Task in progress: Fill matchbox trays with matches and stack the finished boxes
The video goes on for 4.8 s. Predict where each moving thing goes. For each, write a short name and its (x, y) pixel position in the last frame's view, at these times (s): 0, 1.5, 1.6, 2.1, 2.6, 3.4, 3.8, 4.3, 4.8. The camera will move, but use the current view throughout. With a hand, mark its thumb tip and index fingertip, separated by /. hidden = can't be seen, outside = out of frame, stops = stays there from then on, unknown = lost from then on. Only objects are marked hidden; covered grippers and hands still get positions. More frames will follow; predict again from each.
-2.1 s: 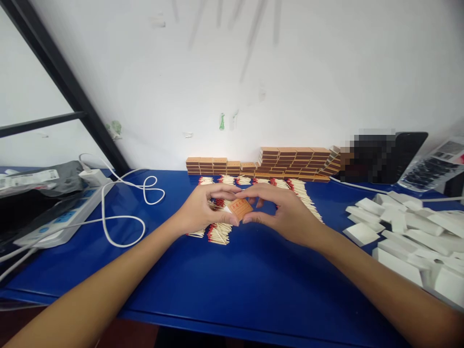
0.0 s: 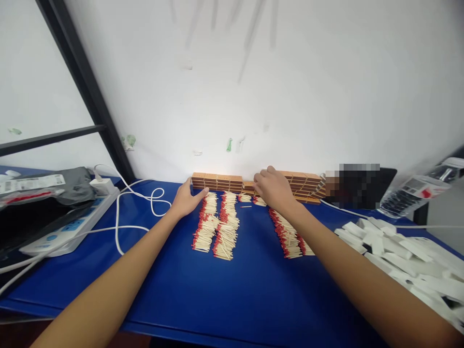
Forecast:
white matchbox tray: hidden (354, 228) (348, 218) (253, 211) (241, 209) (234, 201) (236, 204) (237, 203) (242, 211)
left hand: (208, 189)/(203, 178) (225, 201)/(227, 202) (225, 202)/(229, 203) (246, 228)/(243, 210) (234, 216)/(235, 208) (227, 209)/(227, 202) (230, 211)/(230, 202) (231, 211)/(231, 201) (236, 218)/(240, 208)
right hand: (255, 184)/(255, 185) (340, 221)/(352, 224) (332, 208)/(342, 214) (260, 216)/(260, 212) (262, 208)/(262, 207) (250, 208)/(252, 210) (254, 215)/(256, 217) (255, 217)/(258, 222) (249, 211)/(250, 216)

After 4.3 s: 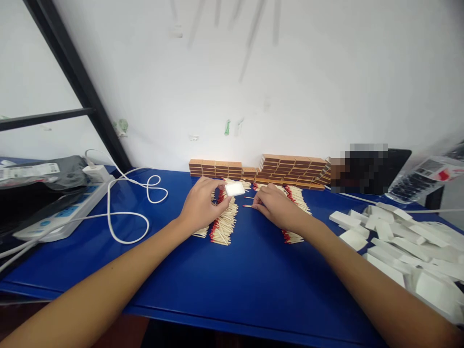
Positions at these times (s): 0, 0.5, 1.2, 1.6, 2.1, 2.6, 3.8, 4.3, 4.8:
white matchbox tray: (234, 189) (240, 197) (234, 188) (234, 192) (235, 193) (243, 201) (236, 193) (237, 193) (241, 199)
left hand: (228, 197)/(228, 187) (233, 204)/(237, 193) (229, 196)/(230, 185) (229, 198)/(230, 185) (230, 200)/(231, 187) (239, 208)/(244, 197) (230, 199)/(231, 188) (231, 201)/(232, 190) (235, 206)/(235, 196)
right hand: (253, 204)/(257, 209) (247, 196)/(249, 202) (267, 188)/(266, 190) (262, 194)/(261, 195) (262, 197)/(265, 200) (248, 198)/(246, 203) (263, 199)/(266, 203) (263, 201)/(265, 205) (256, 195)/(257, 199)

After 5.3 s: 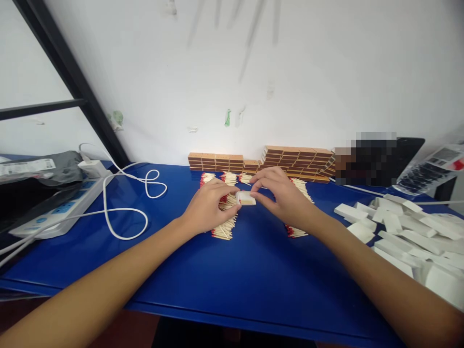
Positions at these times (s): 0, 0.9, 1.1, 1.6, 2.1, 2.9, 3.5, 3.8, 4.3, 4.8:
white matchbox tray: (245, 198) (238, 185) (246, 193) (238, 184) (235, 179) (233, 175) (235, 181) (243, 191) (237, 184) (238, 185)
left hand: (239, 204)/(242, 193) (232, 194)/(232, 182) (238, 199)/(241, 187) (232, 191)/(232, 183) (228, 187)/(229, 178) (226, 184)/(227, 175) (230, 189)/(230, 180) (236, 198)/(239, 185) (232, 191)/(231, 181) (232, 193)/(233, 181)
right hand: (253, 192)/(254, 196) (263, 182)/(264, 187) (255, 187)/(256, 191) (264, 185)/(264, 186) (247, 186)/(249, 190) (251, 186)/(252, 189) (260, 177)/(259, 181) (247, 189)/(246, 192) (267, 184)/(268, 186) (266, 185)/(269, 188)

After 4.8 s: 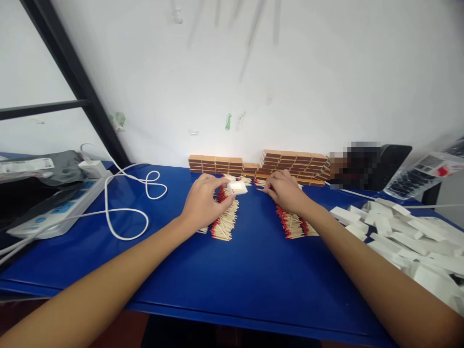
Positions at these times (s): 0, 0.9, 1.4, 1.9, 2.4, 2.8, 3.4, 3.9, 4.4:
white matchbox tray: (237, 188) (239, 190) (239, 190) (237, 192) (243, 197) (239, 190) (240, 191) (239, 191) (243, 195)
left hand: (231, 195)/(232, 184) (232, 197)/(233, 186) (232, 198)/(233, 185) (231, 198)/(233, 186) (239, 203)/(241, 192) (233, 197)/(234, 186) (233, 197)/(233, 185) (233, 198)/(234, 187) (238, 201)/(239, 188)
right hand: (264, 189)/(267, 192) (261, 185)/(257, 185) (265, 189)/(262, 187) (261, 187)/(260, 190) (249, 191)/(247, 196) (262, 192)/(262, 189) (264, 185)/(265, 189) (264, 185)/(266, 189) (247, 190)/(247, 194)

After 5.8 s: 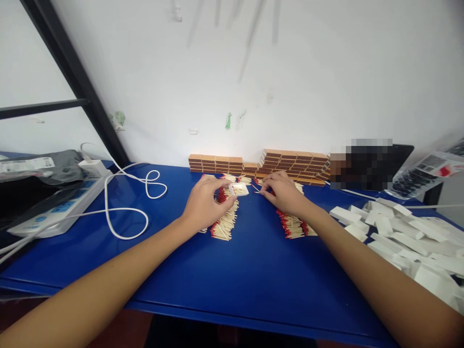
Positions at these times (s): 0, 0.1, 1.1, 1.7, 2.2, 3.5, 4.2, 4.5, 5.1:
white matchbox tray: (239, 189) (238, 189) (239, 191) (241, 194) (241, 196) (244, 197) (239, 191) stops
left hand: (233, 196)/(233, 184) (233, 196)/(233, 185) (233, 197)/(234, 186) (236, 199)/(238, 187) (238, 202)/(239, 191) (240, 204)/(241, 193) (235, 197)/(235, 185) stops
right hand: (261, 190)/(263, 193) (262, 191)/(264, 195) (259, 187)/(260, 188) (248, 188)/(250, 190) (246, 195)/(247, 194) (248, 196)/(249, 200) (265, 187)/(266, 187) (264, 186)/(265, 187) (261, 183)/(262, 187)

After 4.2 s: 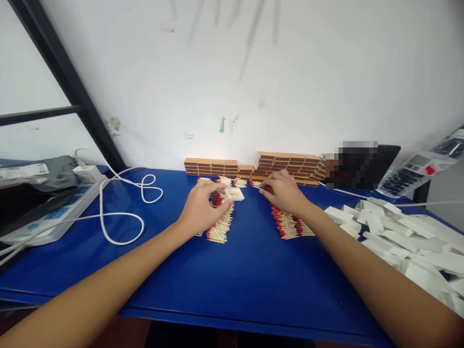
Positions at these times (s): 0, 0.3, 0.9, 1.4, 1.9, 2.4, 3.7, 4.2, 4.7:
right hand: (260, 189)/(261, 189) (259, 188)/(260, 189) (256, 185)/(257, 189) (245, 192)/(244, 195) (259, 187)/(260, 187) (262, 187)/(263, 192) (246, 191)/(244, 192) (251, 195)/(253, 198) (257, 187)/(252, 188)

